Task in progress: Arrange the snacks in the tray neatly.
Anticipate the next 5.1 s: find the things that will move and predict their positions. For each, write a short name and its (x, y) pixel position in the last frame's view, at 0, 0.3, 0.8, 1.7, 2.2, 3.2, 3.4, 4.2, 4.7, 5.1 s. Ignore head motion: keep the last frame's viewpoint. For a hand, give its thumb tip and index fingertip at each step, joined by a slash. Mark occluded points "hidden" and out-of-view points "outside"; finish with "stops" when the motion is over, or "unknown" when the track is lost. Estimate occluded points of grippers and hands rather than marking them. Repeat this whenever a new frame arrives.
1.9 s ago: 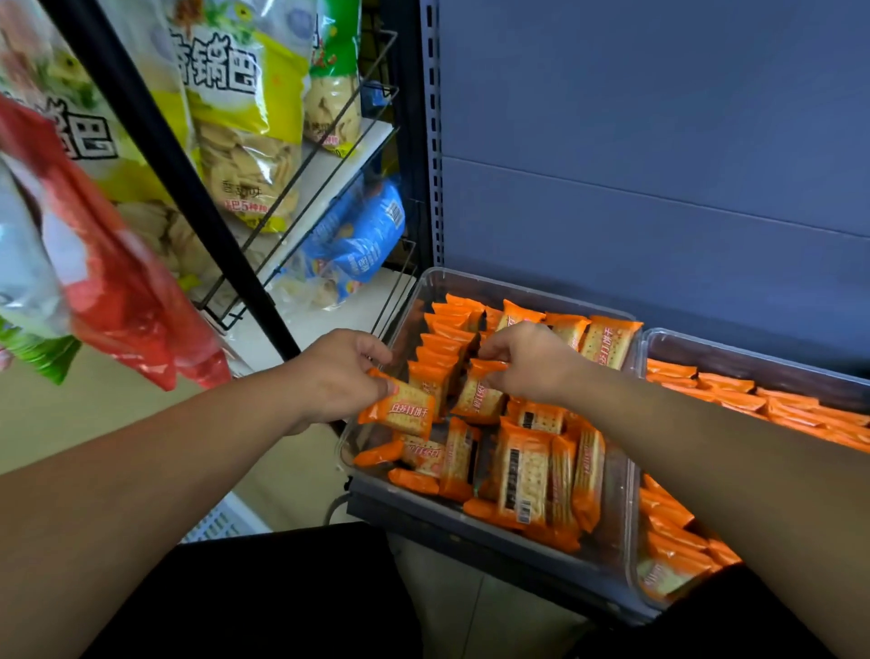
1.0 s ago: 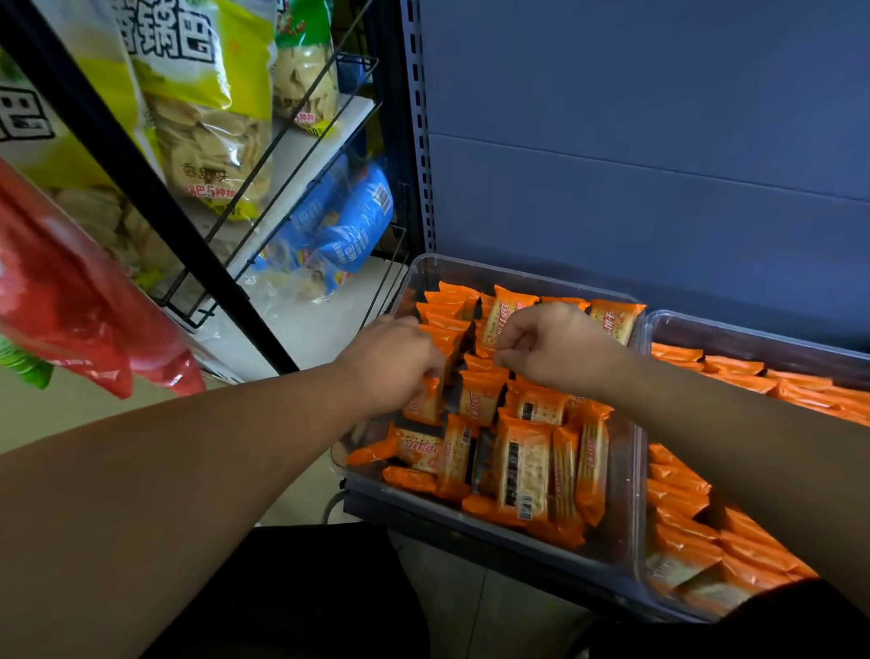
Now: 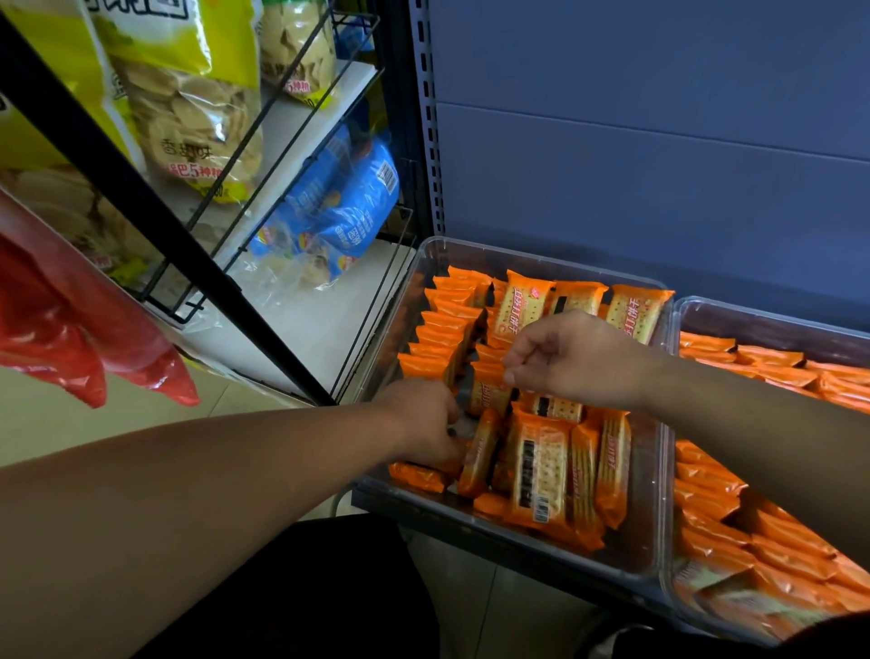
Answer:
orange cracker packet: (445, 450) (453, 452) (441, 412) (551, 318) (539, 312) (433, 360) (432, 375) hidden hidden hidden
orange cracker packet: (382, 451) (384, 452) (417, 454) (477, 323) (467, 263) (409, 383) (413, 398) (400, 439) stops
orange cracker packet: (417, 477) (417, 477) (417, 477) (417, 477) (417, 477) (417, 477) (417, 477) (417, 477) (423, 440) (428, 405)
left hand: (478, 453)/(445, 442) (459, 474)/(447, 444) (421, 432)/(444, 409) (466, 309)/(465, 290) (441, 285)/(438, 223) (419, 408)/(421, 338) (392, 407)/(403, 350) (368, 436)/(382, 428) (452, 523)/(450, 487) (411, 385)/(417, 377)
right hand: (503, 374)/(506, 374) (493, 373)/(494, 371) (479, 387)/(473, 371) (548, 262)/(557, 266) (556, 271)/(553, 265) (431, 354)/(426, 325) (424, 371)/(429, 351) (401, 413)/(413, 357) (470, 406)/(472, 398) (458, 402)/(433, 375)

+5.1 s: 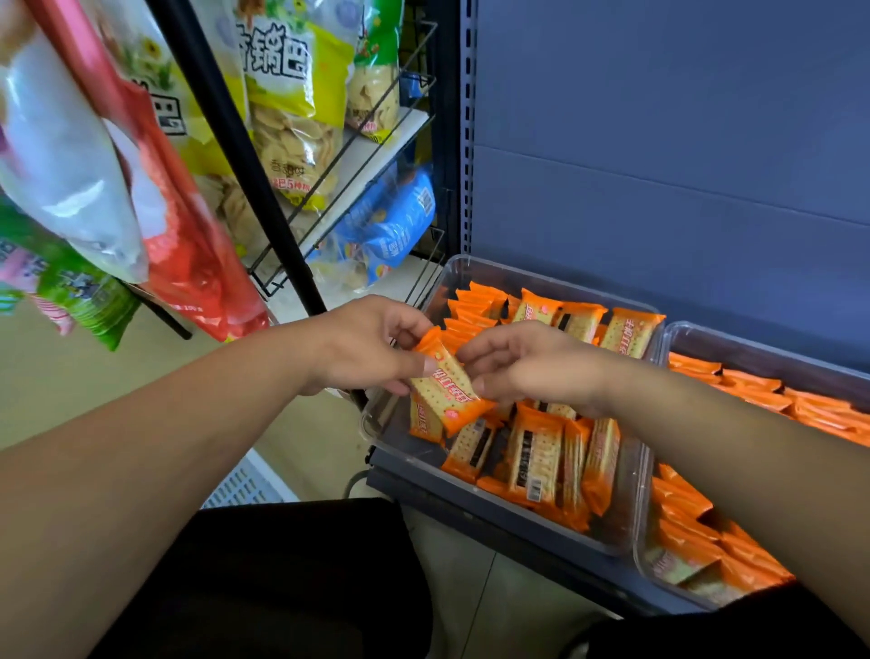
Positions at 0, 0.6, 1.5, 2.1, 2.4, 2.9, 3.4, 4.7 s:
orange cracker packet: (449, 385) (445, 351) (420, 441) stops
orange cracker packet: (469, 447) (469, 447) (469, 447) (469, 447) (470, 448) (498, 388) (502, 379) (488, 404)
left hand: (436, 365)/(442, 360) (419, 375)/(410, 354) (461, 405)/(467, 404) (503, 445)/(498, 432) (480, 438)/(506, 425) (484, 346)/(504, 351) (474, 335)/(487, 296) (470, 403)/(467, 408)
right hand: (473, 385)/(454, 362) (467, 344)/(465, 325) (474, 364)/(488, 364) (551, 357)/(556, 368) (552, 356)/(554, 367) (515, 375)/(495, 340) (501, 374)/(490, 351) (483, 371)/(488, 364)

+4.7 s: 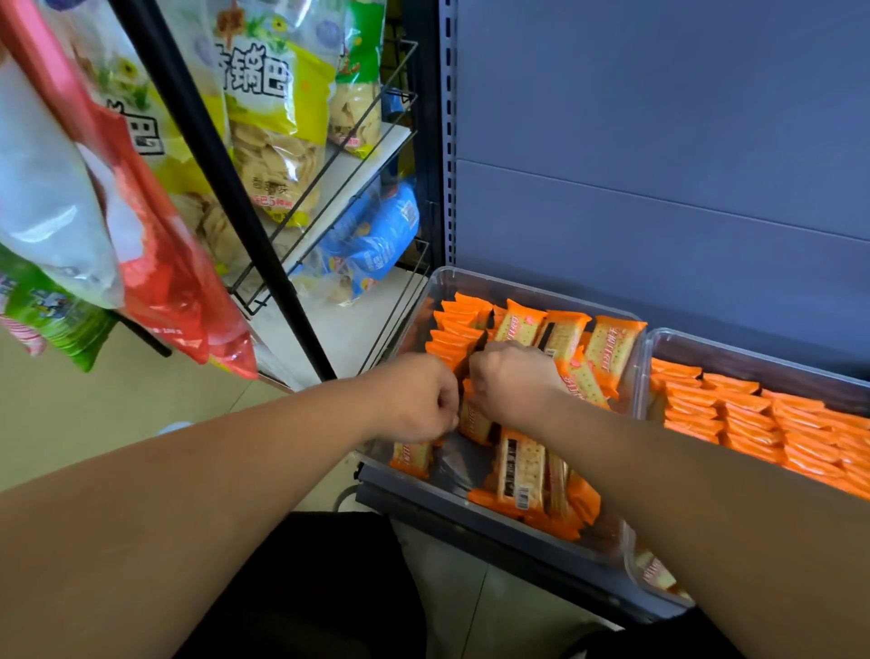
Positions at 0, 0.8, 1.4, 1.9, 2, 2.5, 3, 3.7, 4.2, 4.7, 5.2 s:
orange cracker packet: (521, 470) (540, 360) (607, 400) (594, 383) (590, 381) (520, 343) (506, 363) hidden hidden hidden hidden
orange cracker packet: (546, 420) (546, 420) (533, 436) (534, 434) (531, 416) (492, 338) (491, 365) (468, 437) stops
orange cracker packet: (518, 326) (518, 326) (518, 326) (518, 326) (518, 326) (518, 326) (518, 326) (518, 326) (518, 326) (519, 325) (488, 297)
orange cracker packet: (563, 338) (563, 338) (563, 338) (563, 338) (563, 338) (563, 338) (563, 338) (563, 338) (563, 338) (552, 342) (523, 301)
left hand: (458, 416)/(455, 421) (573, 418)/(550, 404) (543, 439)/(532, 416) (542, 453)/(528, 429) (540, 429)/(525, 417) (489, 398)/(474, 357) (496, 383)/(481, 318) (443, 394)/(442, 355) (474, 361)/(463, 335) (522, 345)/(505, 338) (500, 315)/(496, 305)
right hand: (470, 382)/(475, 375) (542, 345)/(545, 374) (645, 377)/(626, 364) (621, 356)/(609, 339) (616, 357)/(604, 339) (549, 316)/(526, 313) (498, 343)/(508, 324) (459, 424)/(464, 381) (497, 389)/(497, 378) (556, 327)/(576, 318) (503, 291)/(520, 284)

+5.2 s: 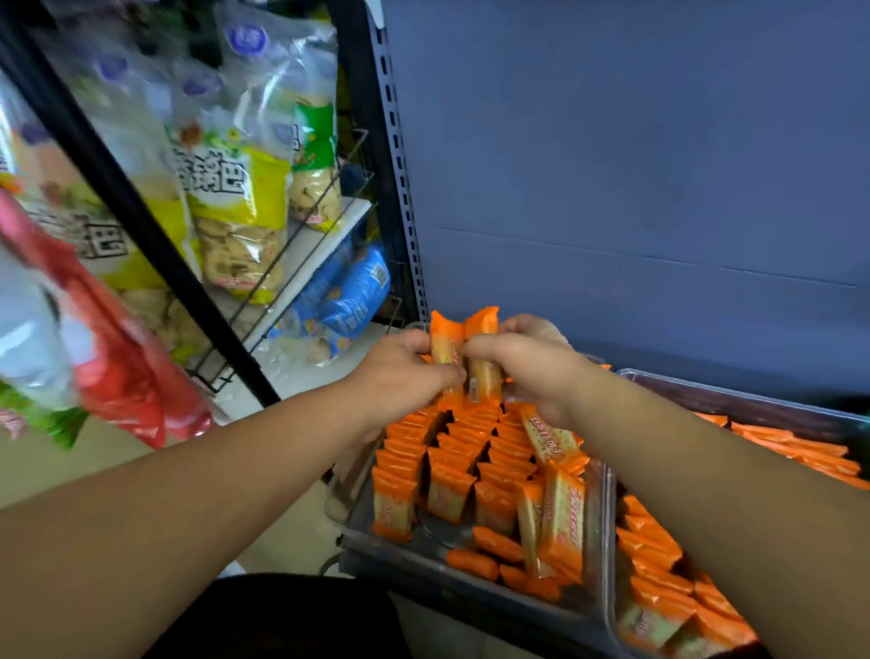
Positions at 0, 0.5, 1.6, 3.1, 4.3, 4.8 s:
orange cracker packet: (447, 356) (419, 379) (439, 484) hidden hidden hidden
orange cracker packet: (483, 356) (447, 387) (433, 509) hidden hidden hidden
orange cracker packet: (530, 527) (530, 527) (530, 527) (529, 529) (370, 473) (381, 513)
orange cracker packet: (564, 518) (564, 518) (564, 518) (558, 538) (469, 442) (441, 446)
left hand: (461, 372)/(457, 362) (439, 383)/(452, 383) (397, 474)/(406, 424) (532, 508)/(528, 478) (361, 472)/(373, 458) (375, 508)/(378, 500)
right hand: (461, 349)/(480, 339) (435, 389)/(457, 369) (432, 493)/(434, 466) (551, 493)/(536, 459) (457, 434)/(462, 415) (440, 466)/(433, 431)

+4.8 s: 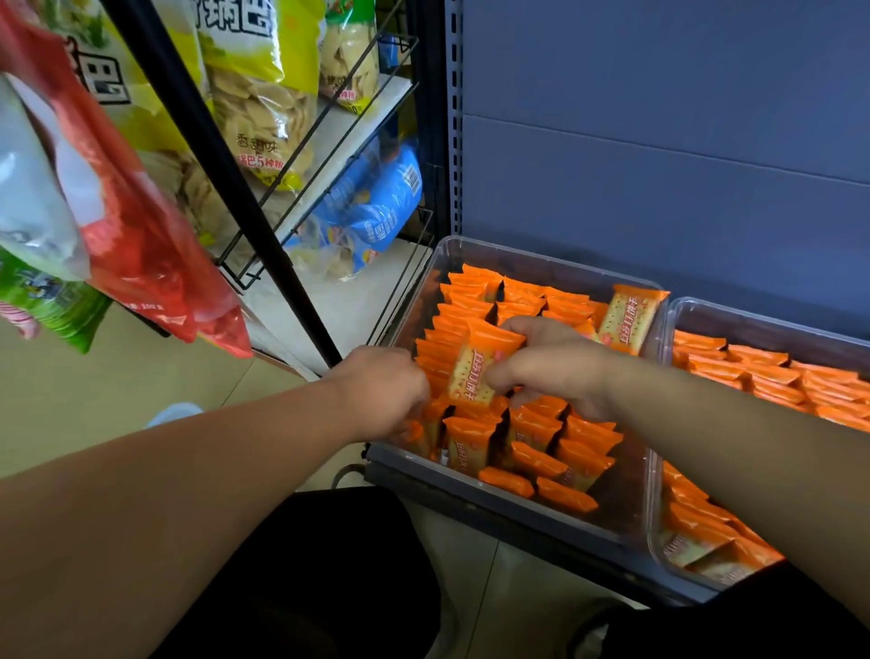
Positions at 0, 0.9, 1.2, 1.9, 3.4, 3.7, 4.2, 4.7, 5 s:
orange cracker packet: (480, 367) (460, 443) (469, 448) (455, 448) hidden hidden hidden hidden hidden
orange cracker packet: (592, 353) (592, 353) (592, 353) (592, 353) (596, 360) (590, 360) (596, 381) (715, 407) outside
orange cracker packet: (629, 319) (629, 319) (629, 319) (629, 319) (631, 319) (629, 316) (628, 321) (837, 392) outside
left hand: (407, 425)/(410, 417) (417, 416)/(429, 401) (472, 438)/(470, 435) (447, 439)/(443, 429) (573, 375)/(558, 362) (596, 382)/(575, 314) (593, 402)/(575, 344) (722, 423)/(719, 396) outside
right hand: (482, 386)/(474, 350) (461, 453)/(466, 433) (505, 418)/(500, 400) (475, 428)/(477, 424) (632, 315)/(635, 306) (620, 324)/(649, 277) (620, 320)/(633, 298) (846, 348)/(836, 320) outside

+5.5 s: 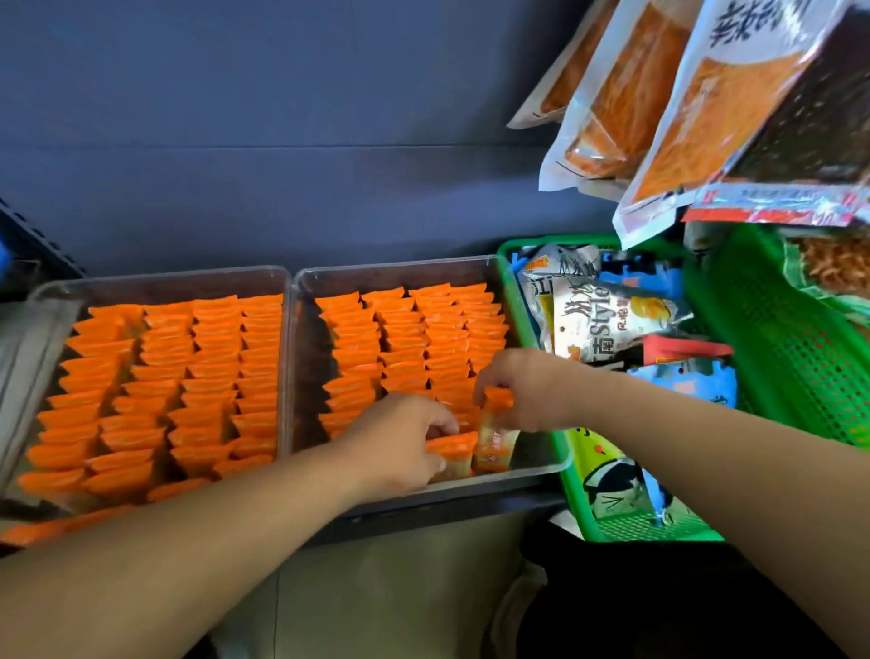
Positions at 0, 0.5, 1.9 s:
orange cracker packet: (496, 429) (499, 443) (491, 463)
left hand: (447, 459)/(456, 436) (448, 434)/(448, 430) (368, 434)/(380, 433)
right hand: (497, 425)/(471, 399) (501, 427)/(488, 415) (447, 455)/(454, 444)

